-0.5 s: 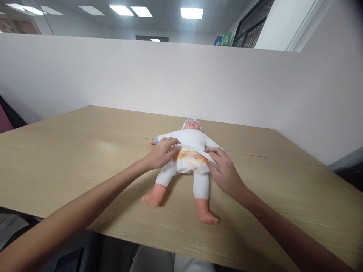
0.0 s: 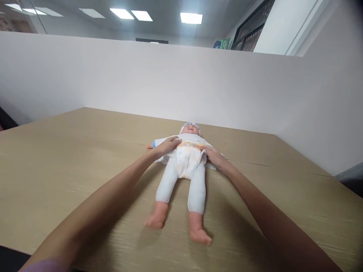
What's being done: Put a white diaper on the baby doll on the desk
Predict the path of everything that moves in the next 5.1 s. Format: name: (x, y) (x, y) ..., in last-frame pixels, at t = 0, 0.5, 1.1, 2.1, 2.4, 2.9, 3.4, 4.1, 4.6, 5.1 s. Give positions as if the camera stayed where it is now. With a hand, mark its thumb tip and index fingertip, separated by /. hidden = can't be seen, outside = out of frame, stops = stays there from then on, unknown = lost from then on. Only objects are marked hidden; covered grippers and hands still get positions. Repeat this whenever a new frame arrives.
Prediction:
white diaper: (187, 161) (188, 170) (188, 170) (189, 177) (188, 178) (187, 179) (190, 171) (184, 178) (185, 179) (186, 175)
left hand: (184, 141)/(179, 146) (181, 147)/(176, 156) (180, 144)/(177, 147) (211, 176)/(208, 161) (210, 175)/(208, 159) (208, 174)/(207, 159) (187, 156)/(188, 146) (162, 159)/(150, 166) (179, 146)/(176, 159) (177, 150)/(173, 155)
right hand: (199, 146)/(196, 151) (209, 154)/(210, 156) (218, 176)/(215, 168) (218, 166)/(226, 177) (206, 156)/(216, 166) (205, 159)/(202, 160) (209, 177)/(202, 160) (169, 162)/(168, 169) (175, 155)/(182, 159) (183, 152)/(185, 152)

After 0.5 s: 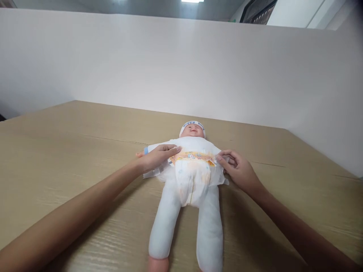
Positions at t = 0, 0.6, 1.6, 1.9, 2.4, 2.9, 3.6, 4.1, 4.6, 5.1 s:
white diaper: (192, 178) (192, 177) (193, 185) (193, 187) (191, 189) (195, 181) (187, 189) (189, 190) (190, 184) (190, 183)
left hand: (183, 149)/(177, 159) (181, 144)/(178, 147) (220, 185)/(216, 165) (220, 184)/(216, 163) (217, 182)/(215, 162) (190, 161)/(191, 147) (159, 164)/(145, 172) (180, 148)/(177, 164) (178, 152)/(173, 158) (179, 204)/(180, 202)
right hand: (217, 156)/(217, 158) (227, 182)/(224, 172) (228, 172)/(237, 184) (214, 160)/(226, 171) (213, 164)/(209, 164) (218, 187)/(210, 166) (168, 169)/(168, 176) (175, 159)/(185, 165) (186, 155)/(189, 156) (197, 221)/(191, 220)

